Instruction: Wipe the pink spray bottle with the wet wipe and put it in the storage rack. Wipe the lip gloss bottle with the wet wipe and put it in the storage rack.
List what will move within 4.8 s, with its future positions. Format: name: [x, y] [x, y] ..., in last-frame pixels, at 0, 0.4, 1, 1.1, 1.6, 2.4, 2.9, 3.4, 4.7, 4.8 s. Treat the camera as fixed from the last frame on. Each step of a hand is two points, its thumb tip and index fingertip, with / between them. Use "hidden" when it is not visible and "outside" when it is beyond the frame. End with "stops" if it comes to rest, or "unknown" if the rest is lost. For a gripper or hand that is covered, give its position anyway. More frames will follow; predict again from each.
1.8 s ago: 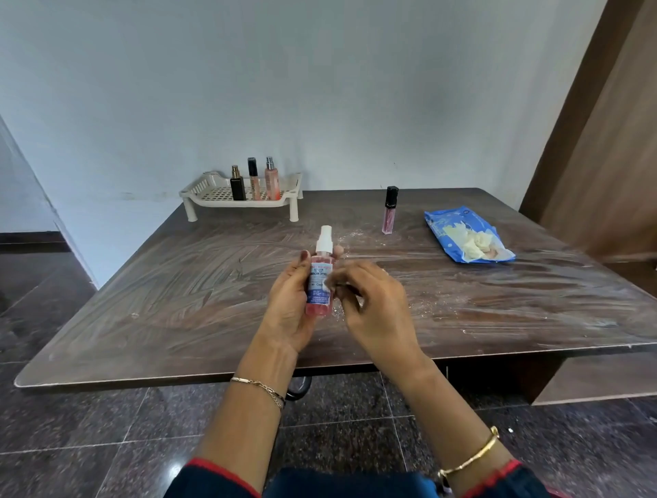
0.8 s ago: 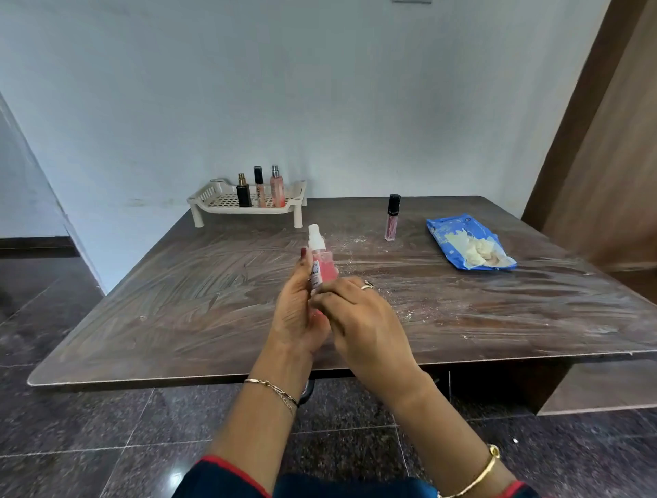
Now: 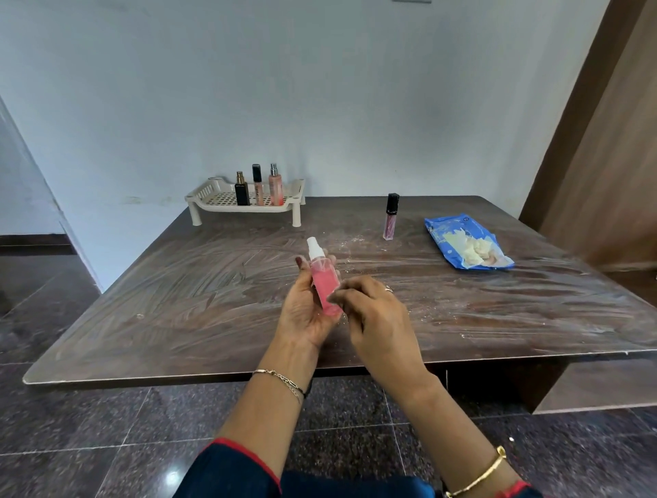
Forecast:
pink spray bottle: [324, 280] [331, 280] [309, 269] [308, 260] [254, 215] [225, 188] stops
small white wet wipe: [332, 298] [329, 257] [338, 290] [337, 278] [299, 231] [269, 218] [270, 217] [322, 216] [427, 226] [425, 226]
left hand: [311, 253]/[335, 257] [322, 249]/[347, 252] [294, 243]/[313, 246] [296, 236]/[308, 238] [250, 201]/[241, 194] [228, 170]/[218, 168] [228, 172]/[210, 169] [307, 167]/[299, 156] [398, 204]/[400, 195] [396, 203]/[399, 195]
right hand: [347, 311]/[332, 297] [337, 263]/[327, 254] [348, 290]/[334, 291] [345, 279]/[336, 274] [297, 241]/[294, 229] [268, 221]/[268, 216] [270, 219]/[269, 215] [319, 219]/[322, 214] [424, 230]/[428, 222] [423, 229]/[427, 221]

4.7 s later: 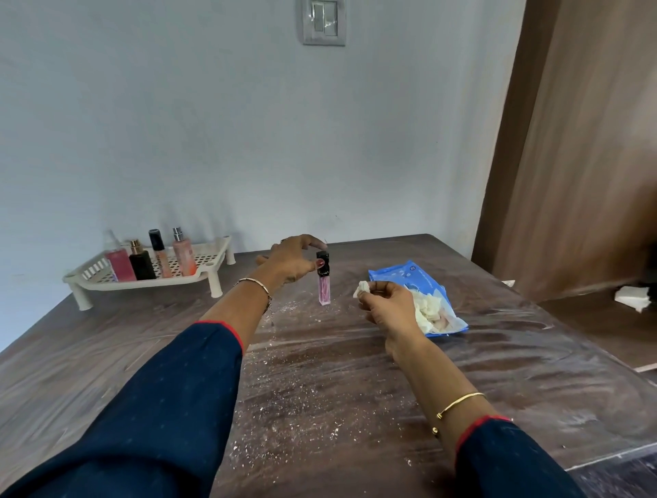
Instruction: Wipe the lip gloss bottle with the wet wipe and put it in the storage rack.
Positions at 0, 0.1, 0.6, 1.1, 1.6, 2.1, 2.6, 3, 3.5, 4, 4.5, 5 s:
pink lip gloss bottle with black cap: [323, 278] [323, 278] [324, 279] [291, 327] [251, 391] [249, 390] [248, 386] [241, 398] [241, 398] [245, 389] [241, 399] [232, 396]
small white wet wipe: [362, 290] [360, 289] [358, 286] [323, 292] [239, 355] [241, 389] [250, 444] [235, 370] [232, 358] [251, 435] [229, 374] [216, 386]
left hand: [329, 262]/[330, 252] [327, 261]/[328, 252] [326, 261]/[323, 257] [286, 298]/[290, 286] [236, 368]/[247, 343] [232, 374]/[242, 345] [221, 347]/[237, 340] [226, 360]/[240, 351] [223, 364]/[233, 353] [228, 355]/[232, 345] [222, 361]/[235, 348] [201, 363]/[213, 345]
right hand: [359, 294]/[364, 285] [357, 293]/[362, 284] [357, 291]/[359, 283] [320, 295]/[326, 280] [254, 363]/[242, 350] [256, 399]/[242, 383] [268, 437]/[246, 431] [253, 372]/[248, 370] [242, 364]/[238, 358] [276, 442]/[257, 437] [240, 377]/[241, 374] [230, 389]/[220, 384]

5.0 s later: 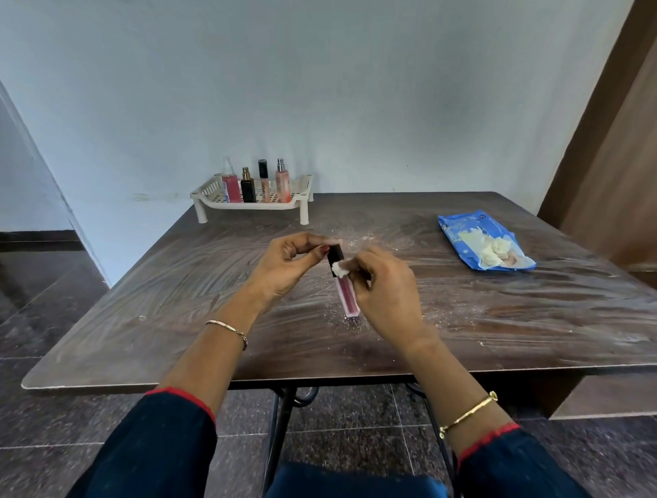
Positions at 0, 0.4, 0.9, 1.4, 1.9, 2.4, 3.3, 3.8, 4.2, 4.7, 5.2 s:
pink lip gloss bottle with black cap: [344, 282] [340, 281] [343, 285] [342, 282] [340, 284] [339, 288] [334, 284] [335, 285] [333, 284] [328, 287] [326, 288]
small white wet wipe: [340, 269] [344, 311] [336, 256] [347, 307] [360, 276] [332, 251] [344, 326] [331, 276] [333, 285] [337, 308] [321, 271]
left hand: [329, 252]/[334, 243] [331, 256]/[336, 246] [334, 255]/[337, 247] [337, 253]/[338, 244] [333, 256]/[336, 243] [332, 264]/[338, 252] [333, 259]/[335, 246] [333, 256]/[334, 246] [328, 259]/[331, 248] [320, 263]/[325, 249] [321, 269]/[324, 248]
right hand: [349, 273]/[344, 268] [357, 317]/[346, 309] [349, 257]/[347, 253] [366, 314]/[353, 307] [372, 280]/[362, 273] [345, 259]/[339, 253] [365, 323]/[343, 321] [343, 291]/[332, 276] [347, 293]/[335, 282] [352, 309]/[336, 304] [329, 281]/[321, 265]

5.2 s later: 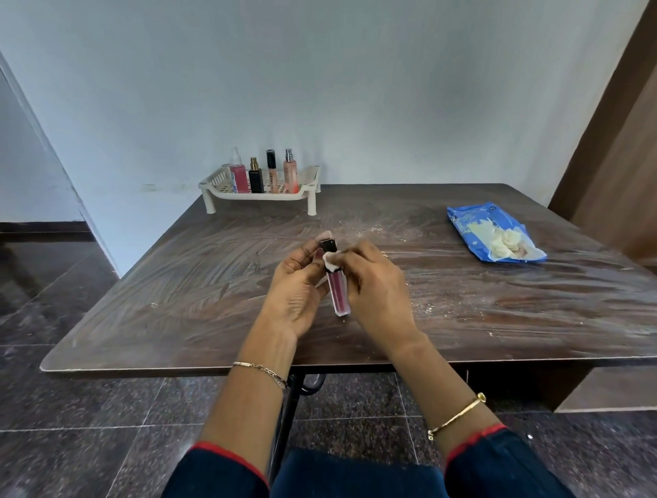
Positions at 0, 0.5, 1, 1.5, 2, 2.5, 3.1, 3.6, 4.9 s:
pink lip gloss bottle with black cap: [336, 278] [333, 278] [334, 278] [329, 277] [331, 280] [333, 280] [339, 278] [341, 279] [331, 259]
small white wet wipe: [331, 261] [335, 286] [337, 266] [342, 317] [339, 252] [332, 286] [337, 243] [347, 246] [334, 273]
left hand: [330, 259]/[334, 238] [325, 254]/[330, 239] [326, 256]/[330, 241] [320, 256]/[322, 242] [323, 256]/[328, 241] [325, 258]/[330, 240] [335, 257]/[341, 242] [352, 274]/[350, 247] [325, 240]/[339, 228]
right hand: [339, 271]/[331, 255] [343, 292]/[339, 282] [350, 282]/[342, 264] [358, 318]/[341, 313] [351, 254]/[342, 242] [341, 295]/[333, 283] [351, 249]/[344, 235] [361, 254]/[349, 239] [345, 277]/[339, 269]

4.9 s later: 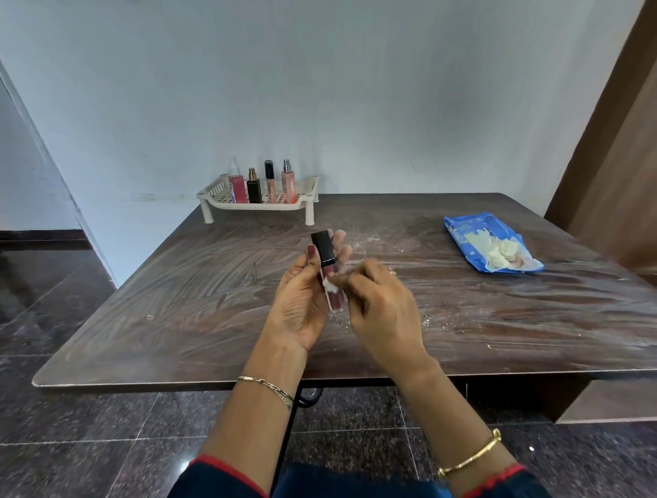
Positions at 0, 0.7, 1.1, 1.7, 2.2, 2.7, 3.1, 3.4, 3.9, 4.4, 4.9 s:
pink lip gloss bottle with black cap: [328, 270] [326, 286] [330, 284] [331, 280] [341, 282] [329, 276] [344, 289] [340, 280] [316, 278] [313, 280] [321, 262]
small white wet wipe: [331, 284] [339, 320] [353, 269] [332, 274] [337, 286] [328, 292] [340, 280] [335, 249] [331, 303] [334, 289] [341, 296]
left hand: [322, 252]/[336, 239] [322, 264]/[336, 258] [321, 251]/[342, 249] [325, 246]/[348, 246] [339, 251]/[362, 249] [323, 251]/[349, 248] [335, 243]/[363, 250] [324, 243]/[356, 244] [298, 246]/[327, 239] [289, 257]/[307, 253] [313, 248]/[330, 235]
right hand: [342, 289]/[336, 280] [350, 316]/[331, 315] [358, 271]/[350, 261] [347, 289]/[333, 279] [345, 291]/[336, 279] [337, 291]/[327, 285] [354, 285]/[340, 273] [343, 251]/[334, 239] [340, 304]/[328, 296] [340, 303]/[335, 293] [347, 302]/[346, 293]

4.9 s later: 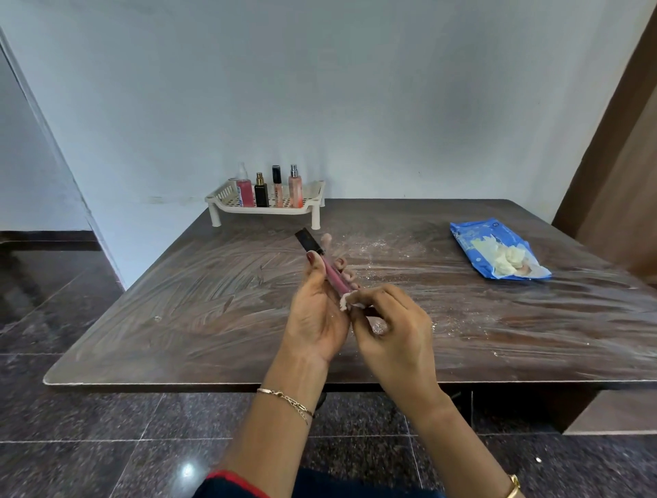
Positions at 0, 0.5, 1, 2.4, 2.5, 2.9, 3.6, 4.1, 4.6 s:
pink lip gloss bottle with black cap: [327, 267] [346, 274] [359, 277] [349, 273] [352, 270] [360, 275] [353, 275] [338, 268] [336, 264]
small white wet wipe: [347, 301] [352, 290] [370, 258] [369, 246] [379, 247] [396, 250] [386, 252] [327, 305] [330, 264]
left hand: [319, 253]/[336, 240] [347, 282]/[354, 261] [363, 286]/[361, 254] [352, 284]/[337, 246] [352, 286]/[340, 244] [354, 295]/[356, 252] [354, 292]/[349, 256] [329, 275]/[349, 265] [333, 269]/[353, 261]
right hand: [353, 307]/[352, 298] [361, 304]/[352, 286] [377, 265]/[372, 249] [384, 261]/[374, 244] [388, 249]/[378, 236] [392, 256]/[390, 243] [397, 261]/[388, 242] [338, 311]/[322, 296] [338, 270]/[331, 254]

